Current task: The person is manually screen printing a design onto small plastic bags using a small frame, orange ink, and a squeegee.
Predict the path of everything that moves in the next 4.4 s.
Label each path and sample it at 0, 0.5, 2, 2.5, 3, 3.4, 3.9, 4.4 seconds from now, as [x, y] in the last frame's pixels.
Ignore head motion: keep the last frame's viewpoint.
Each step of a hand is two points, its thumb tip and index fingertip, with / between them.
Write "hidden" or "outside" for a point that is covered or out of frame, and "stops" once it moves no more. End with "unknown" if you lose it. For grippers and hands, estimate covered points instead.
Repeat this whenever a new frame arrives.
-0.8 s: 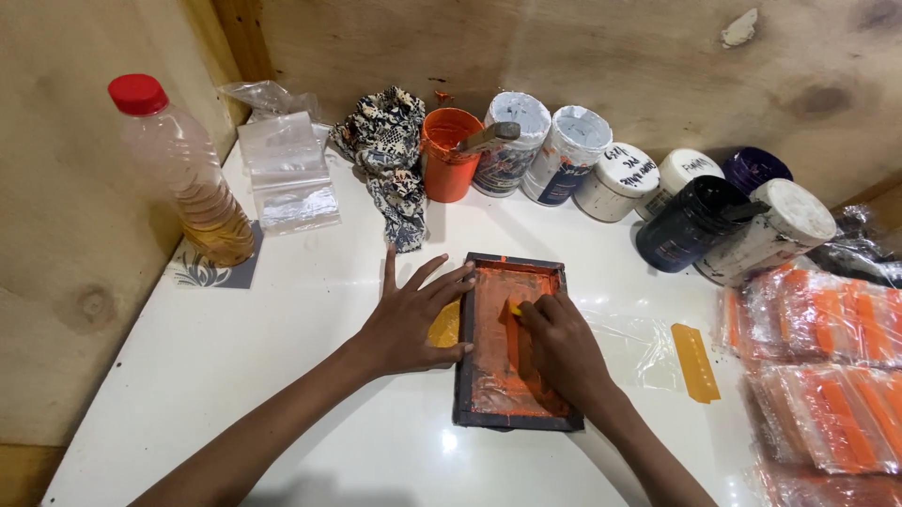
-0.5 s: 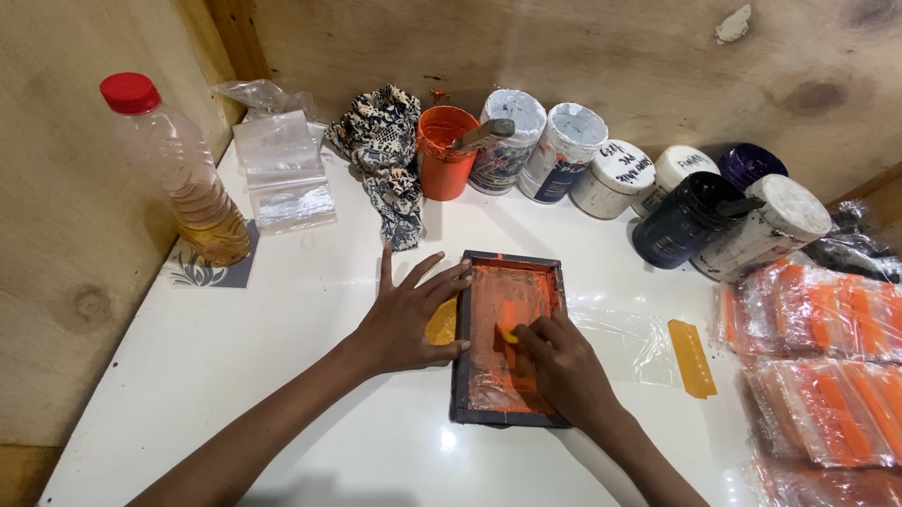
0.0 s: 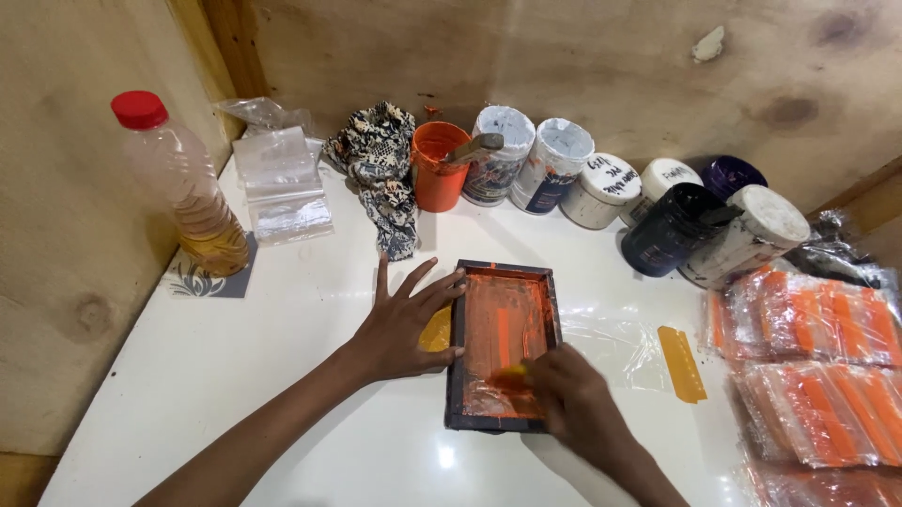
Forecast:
small yellow squeegee: [510, 375] [556, 291] [545, 292] stops
left hand: [465, 354]/[466, 286] [466, 357]/[470, 289] [478, 338]/[457, 297] [472, 339]/[453, 302] stops
right hand: [527, 381]/[519, 365] [570, 286]/[571, 269] [566, 310]/[561, 281] [559, 309]/[554, 286] stops

